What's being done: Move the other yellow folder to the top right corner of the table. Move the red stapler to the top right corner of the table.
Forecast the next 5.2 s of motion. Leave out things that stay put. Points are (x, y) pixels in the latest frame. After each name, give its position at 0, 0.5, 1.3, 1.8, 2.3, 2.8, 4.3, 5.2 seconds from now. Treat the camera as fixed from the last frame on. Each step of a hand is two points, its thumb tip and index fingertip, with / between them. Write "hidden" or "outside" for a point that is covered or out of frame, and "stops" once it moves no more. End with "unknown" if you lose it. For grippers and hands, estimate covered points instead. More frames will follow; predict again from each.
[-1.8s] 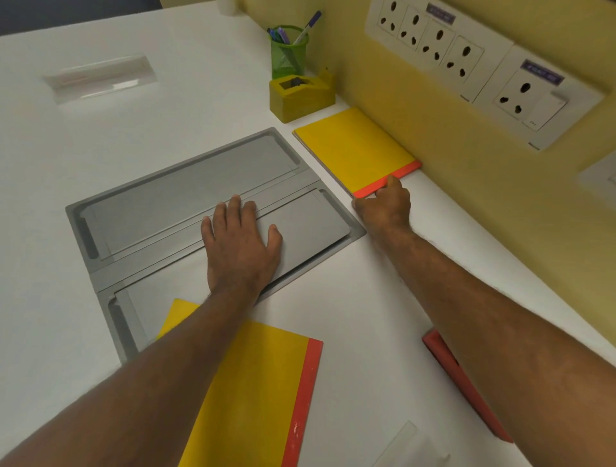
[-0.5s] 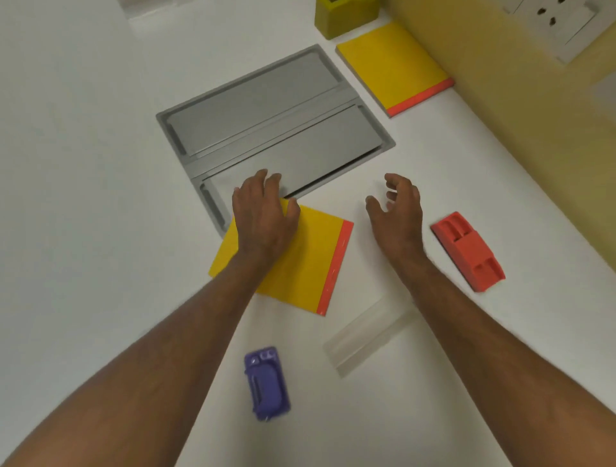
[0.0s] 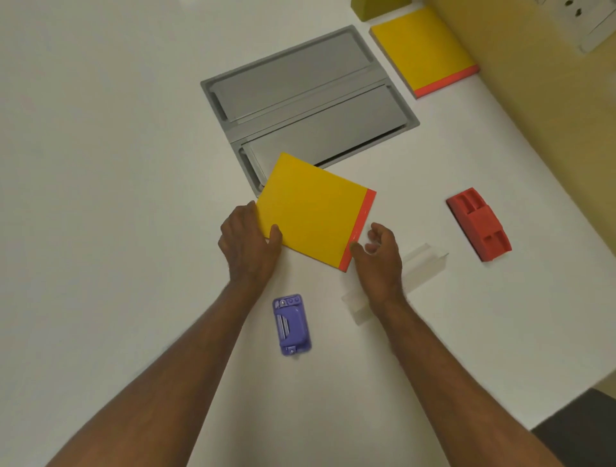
yellow folder with red spine: (314, 211) (313, 212) (345, 165) (436, 46) (430, 51) (429, 49) (424, 46) (431, 53)
left hand: (274, 226)/(251, 206) (263, 218)/(247, 202) (281, 178)/(294, 155) (334, 139)/(321, 124) (337, 143)/(321, 125) (337, 143)/(320, 125) (337, 141)/(320, 123) (344, 188)/(331, 161)
right hand: (353, 238)/(374, 223) (347, 243)/(362, 236) (389, 199)/(395, 179) (454, 103)/(466, 81) (437, 90)/(441, 84) (412, 89)/(445, 85) (409, 81)/(447, 73) (455, 222)/(491, 201)

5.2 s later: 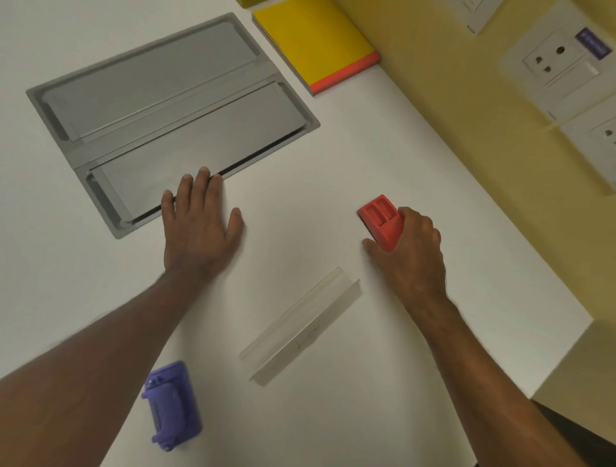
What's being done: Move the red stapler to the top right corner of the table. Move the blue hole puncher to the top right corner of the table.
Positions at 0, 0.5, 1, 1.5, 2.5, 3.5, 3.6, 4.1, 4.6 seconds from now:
red stapler: (387, 226) (379, 185) (358, 91) (353, 102) (361, 96) stops
blue hole puncher: (171, 405) (171, 405) (171, 405) (171, 405) (171, 405) (177, 395) (179, 394) (171, 361) (248, 271)
left hand: (232, 212)/(212, 180) (232, 213)/(211, 182) (231, 212)/(211, 181) (230, 211)/(210, 181) (206, 244)/(197, 216) (103, 435)/(88, 390) (104, 436)/(87, 389) (122, 396)/(108, 352) (193, 274)/(180, 242)
right hand: (365, 239)/(403, 209) (379, 204)/(390, 173) (382, 97)/(359, 72) (361, 104)/(348, 87) (332, 220)/(343, 187) (146, 426)/(160, 412) (148, 426)/(164, 411) (147, 390)/(161, 372) (239, 256)/(256, 239)

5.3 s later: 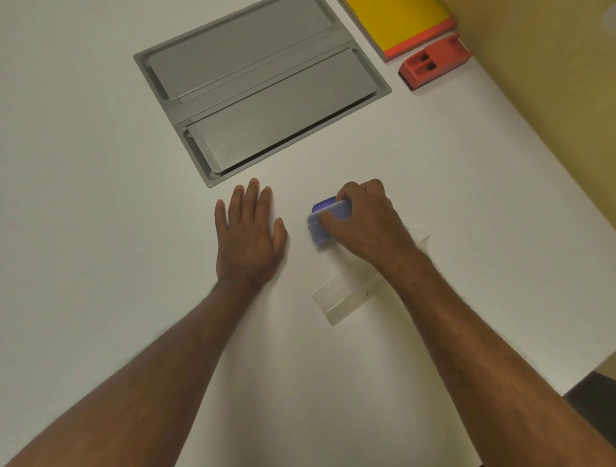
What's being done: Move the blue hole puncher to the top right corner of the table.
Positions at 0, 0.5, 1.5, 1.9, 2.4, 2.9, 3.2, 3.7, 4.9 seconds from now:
blue hole puncher: (327, 220) (335, 220) (454, 117) (450, 97) (446, 99) (445, 101) (448, 97) stops
left hand: (275, 219)/(263, 191) (275, 219)/(262, 190) (322, 176)/(308, 148) (323, 176)/(309, 148) (323, 175)/(309, 147) (322, 177)/(309, 148) (324, 177)/(308, 149) (292, 257)/(278, 221) outside
right hand: (320, 215)/(339, 200) (348, 214)/(350, 202) (459, 121)/(477, 110) (459, 100)/(480, 83) (455, 98)/(465, 97) (457, 111)/(468, 99) (462, 126)/(473, 110) (438, 226)/(455, 205) outside

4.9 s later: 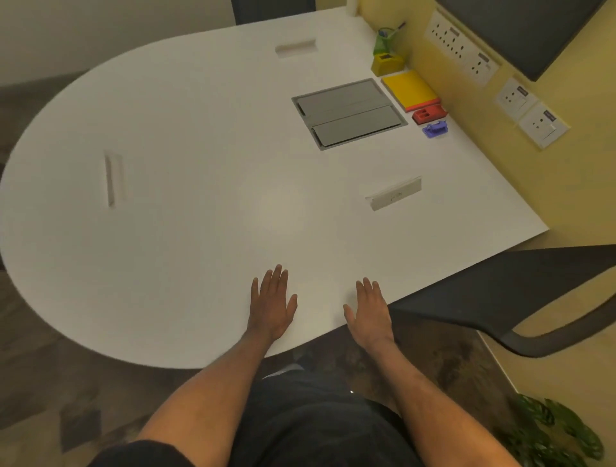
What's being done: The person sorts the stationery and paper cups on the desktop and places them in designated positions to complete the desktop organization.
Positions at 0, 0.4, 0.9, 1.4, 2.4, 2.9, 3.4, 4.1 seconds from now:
left hand: (293, 295)/(283, 273) (236, 382)/(224, 353) outside/(23, 444) outside outside outside outside outside
right hand: (347, 304)/(362, 282) (291, 379)/(305, 346) (118, 412)/(136, 370) outside outside outside outside outside

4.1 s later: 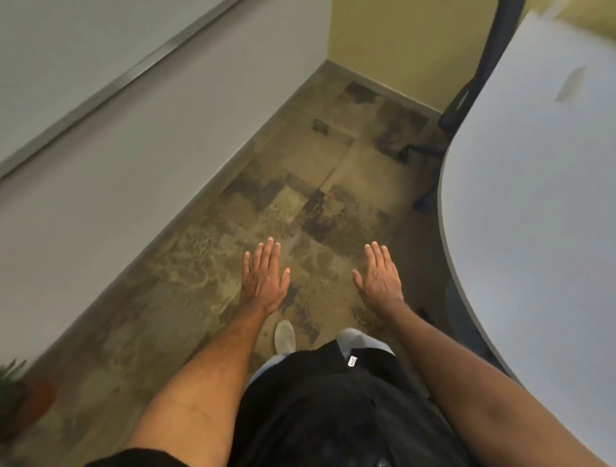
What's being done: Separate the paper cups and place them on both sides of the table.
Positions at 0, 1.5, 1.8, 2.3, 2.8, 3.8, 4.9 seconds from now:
white paper cup: hidden (555, 6) (555, 6) (555, 6) (555, 6) (568, 7) (564, 54)
left hand: (285, 270)/(274, 245) (511, 59)/(518, 47) (546, 38)/(555, 30) (559, 13)/(562, 5) (554, 7)/(547, 1) (575, 8)/(562, 1) (565, 54)/(573, 41)
right hand: (356, 269)/(372, 246) (530, 85)/(546, 87) (546, 63)/(562, 65) (562, 29)/(576, 31) (572, 6)/(582, 8) outside/(578, 0) (563, 37)/(577, 49)

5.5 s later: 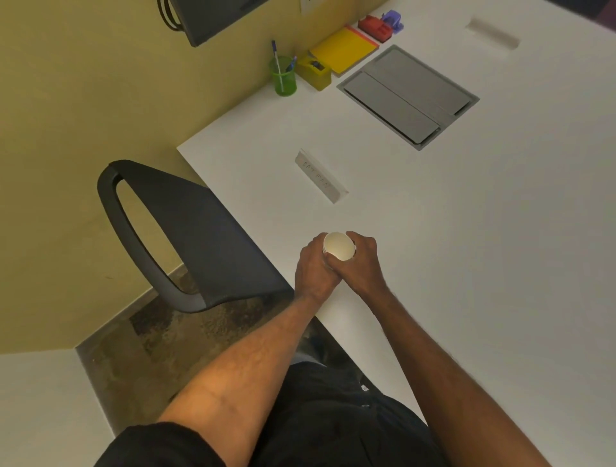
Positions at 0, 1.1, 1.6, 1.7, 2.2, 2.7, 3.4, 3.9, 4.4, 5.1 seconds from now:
white paper cup: (338, 247) (310, 228) (307, 220) (308, 219) (315, 231) (380, 293) outside outside outside outside
left hand: (354, 260)/(336, 237) (324, 237)/(306, 218) (320, 229)/(302, 209) (321, 229)/(304, 209) (327, 239)/(311, 219) (393, 310)/(385, 286) outside outside outside outside
right hand: (323, 256)/(347, 234) (346, 208)/(370, 197) (347, 208)/(374, 195) (349, 209)/(376, 196) (354, 213)/(383, 207) (371, 293)/(394, 286) outside outside outside outside

